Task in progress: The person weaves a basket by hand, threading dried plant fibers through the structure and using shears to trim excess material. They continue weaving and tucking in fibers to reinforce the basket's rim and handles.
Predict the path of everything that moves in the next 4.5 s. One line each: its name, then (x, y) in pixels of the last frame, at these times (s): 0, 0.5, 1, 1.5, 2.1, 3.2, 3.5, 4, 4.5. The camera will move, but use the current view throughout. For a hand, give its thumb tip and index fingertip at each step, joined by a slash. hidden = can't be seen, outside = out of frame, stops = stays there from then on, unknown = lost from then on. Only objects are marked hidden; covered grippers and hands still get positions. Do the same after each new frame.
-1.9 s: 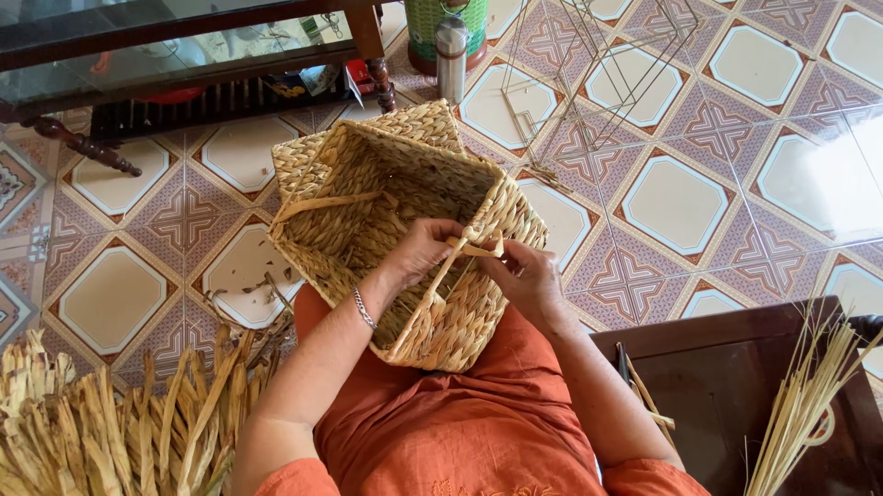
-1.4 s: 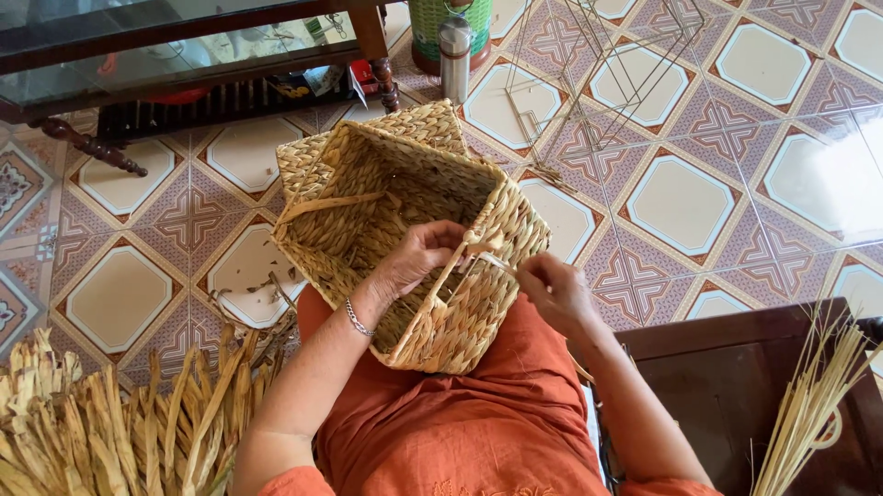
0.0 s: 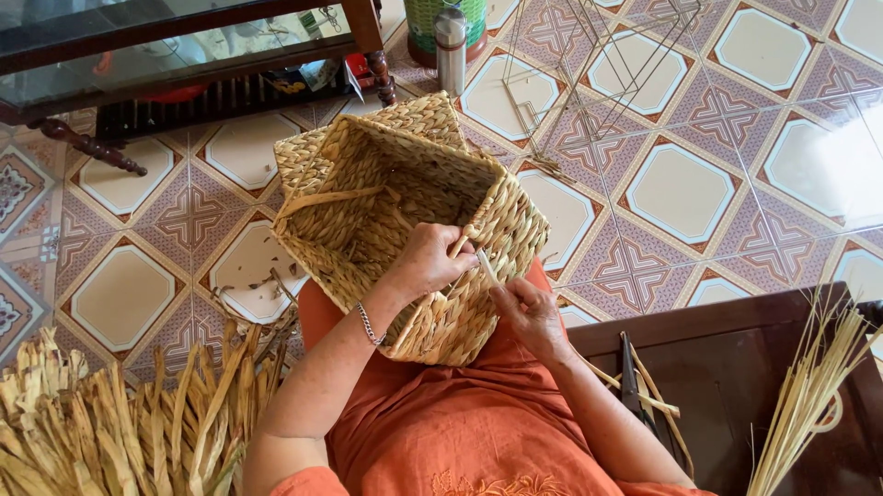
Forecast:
flat dried fiber strip: (488, 269) (483, 287) (475, 255) (460, 232) (436, 218) (452, 229) (457, 237) (480, 272) (495, 318)
left hand: (475, 258)/(469, 253) (467, 243)/(455, 249) (451, 257)/(456, 259) (444, 223)/(455, 230) (428, 222)/(434, 210) (463, 253)/(461, 238) (461, 252)/(462, 236) (454, 243)/(458, 233) (478, 295)/(485, 277)
right hand: (496, 291)/(501, 303) (495, 286)/(488, 281) (485, 267)/(477, 246) (485, 262)/(480, 241) (496, 273)/(476, 257) (502, 280)/(480, 258) (476, 273)/(485, 259) (497, 302)/(511, 302) (514, 363)/(520, 356)

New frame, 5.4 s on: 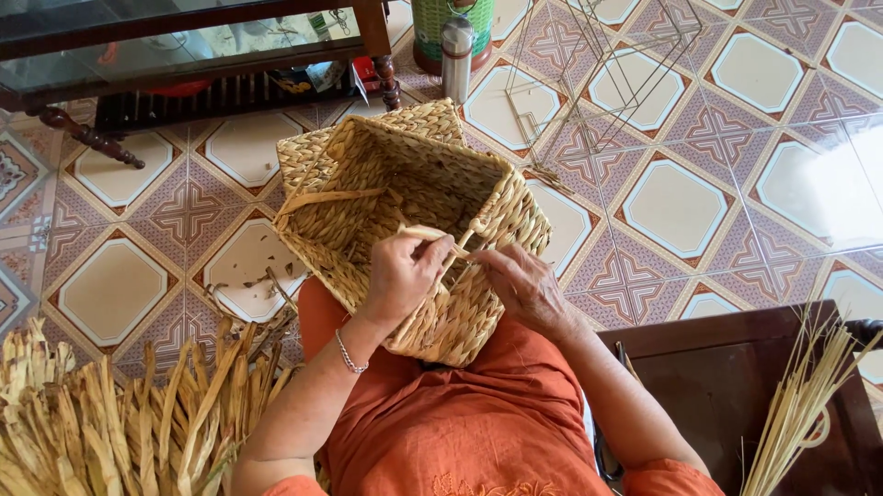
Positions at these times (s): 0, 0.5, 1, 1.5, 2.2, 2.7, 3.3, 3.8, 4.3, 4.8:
flat dried fiber strip: (430, 236) (465, 249) (433, 230) (434, 227) (450, 239) (454, 245) (495, 287) (496, 301) (467, 273) (455, 259)
left hand: (450, 239)/(448, 241) (464, 264)/(468, 236) (424, 218)/(429, 212) (420, 222)/(423, 215) (468, 256)/(467, 240) (467, 256)/(467, 241) (456, 258)/(473, 249) (450, 276)/(471, 237) (468, 278)/(463, 271) (426, 260)/(434, 220)
right hand: (488, 272)/(477, 251) (483, 270)/(469, 247) (501, 281)/(483, 256) (500, 278)/(482, 258) (505, 285)/(484, 258) (479, 270)/(488, 261) (528, 320)/(530, 326) (526, 348)/(526, 348) (482, 299)/(481, 289) (472, 281)/(467, 257)

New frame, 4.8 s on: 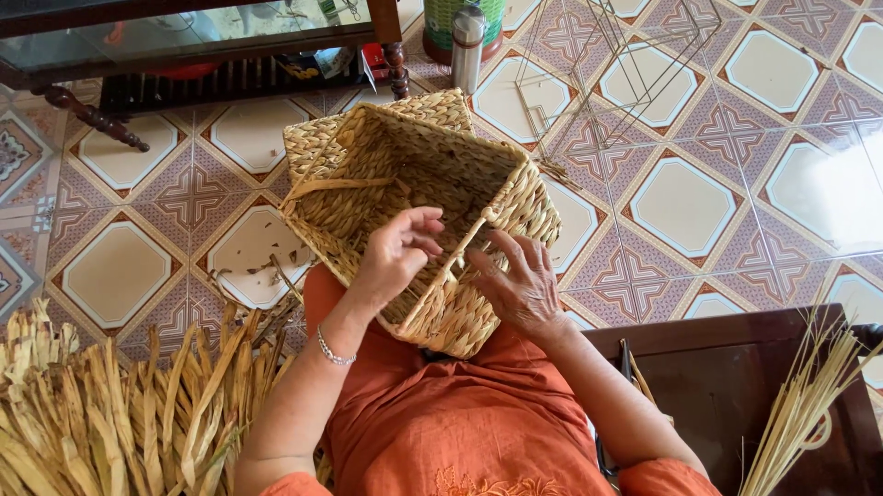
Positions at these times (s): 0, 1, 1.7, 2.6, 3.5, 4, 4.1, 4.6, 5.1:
flat dried fiber strip: (459, 254) (440, 231) (464, 249) (478, 257) (479, 277) (478, 287) (477, 283) (464, 257) hidden
left hand: (431, 254)/(440, 214) (424, 248)/(424, 239) (467, 258)/(466, 240) (465, 256)/(469, 239) (465, 276)/(469, 234) (460, 269)/(473, 222) (470, 283)/(471, 223) (457, 259)/(461, 231) (456, 252)/(467, 239)
right hand: (476, 277)/(472, 253) (489, 281)/(480, 263) (486, 287)/(482, 269) (486, 268)/(489, 271) (488, 295)/(489, 303) (480, 307)/(487, 305) (479, 296)/(482, 291) (491, 276)/(472, 261) (483, 275)/(464, 254)

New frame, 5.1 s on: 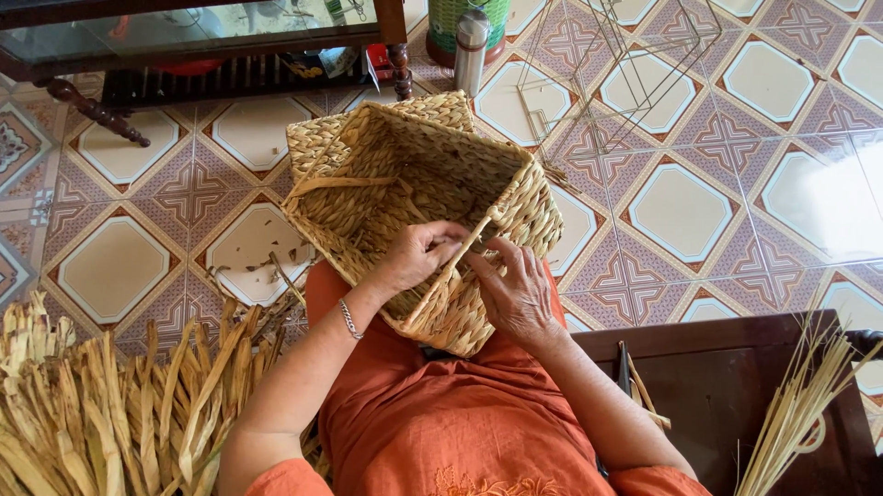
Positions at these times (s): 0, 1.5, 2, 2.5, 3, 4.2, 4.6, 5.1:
flat dried fiber strip: hidden (469, 257) (472, 258) (479, 288) (485, 289) (438, 245) (450, 250) (464, 257)
left hand: (461, 253)/(472, 240) (471, 261)/(469, 245) (471, 261)/(478, 242) (465, 271)/(473, 256) (450, 256)/(469, 265) (445, 252)/(445, 252) (445, 259)/(453, 248) (443, 252)/(447, 248)
right hand: (487, 277)/(470, 255) (508, 291)/(483, 268) (479, 275)/(486, 262) (498, 307)/(497, 311) (500, 317)/(500, 315) (484, 272)/(477, 254) (494, 279)/(471, 260) (501, 291)/(473, 273)

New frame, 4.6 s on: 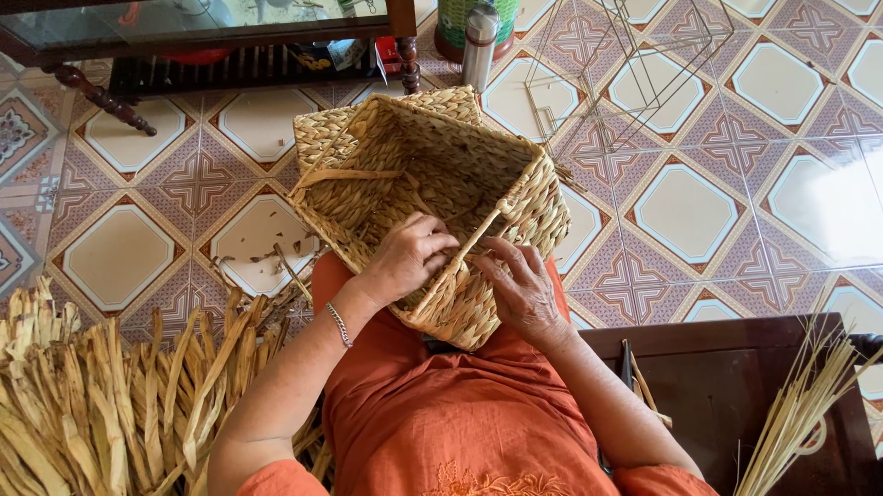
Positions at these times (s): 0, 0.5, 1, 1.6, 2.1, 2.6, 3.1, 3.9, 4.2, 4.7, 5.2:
flat dried fiber strip: (454, 247) (468, 254) (473, 259) (477, 259) (478, 283) (487, 289) (470, 263) (470, 270) (469, 267) (468, 264) (477, 272)
left hand: (450, 256)/(458, 244) (448, 249)/(451, 245) (466, 264)/(472, 258) (466, 263)/(474, 247) (462, 251)/(466, 251) (468, 278)/(476, 248) (460, 265)/(471, 244) (460, 258)/(469, 245) (460, 263)/(463, 260) (458, 257)/(467, 251) (460, 264)/(467, 255)
right hand: (499, 276)/(476, 256) (505, 288)/(478, 270) (500, 290)/(479, 275) (477, 278)/(485, 268) (497, 305)/(502, 303) (517, 309)/(515, 309) (489, 274)/(479, 264) (499, 282)/(486, 267) (499, 287)/(478, 272) (499, 289)/(479, 275) (480, 283)/(486, 270)

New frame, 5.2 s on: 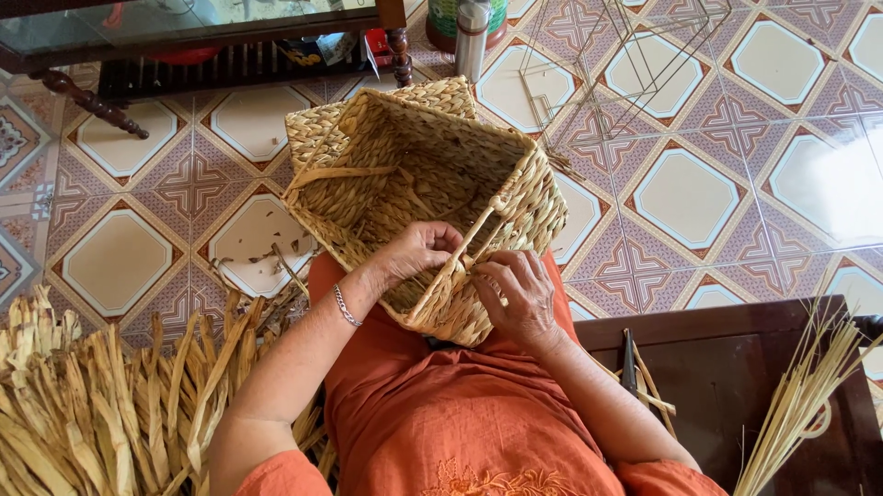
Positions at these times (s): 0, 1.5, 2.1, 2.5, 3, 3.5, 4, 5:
left hand: (457, 260)/(464, 250) (467, 263)/(464, 265) (465, 258)/(456, 272) (456, 239)/(470, 257) (472, 255)/(478, 248) (473, 255)/(479, 247) (479, 249)/(480, 249) (494, 251)/(498, 231)
right hand: (476, 279)/(482, 266) (492, 295)/(489, 296) (485, 270)/(482, 273) (480, 262)/(487, 257) (484, 259)/(485, 251) (485, 258)/(508, 246) (490, 258)/(498, 252) (537, 203)/(550, 165)

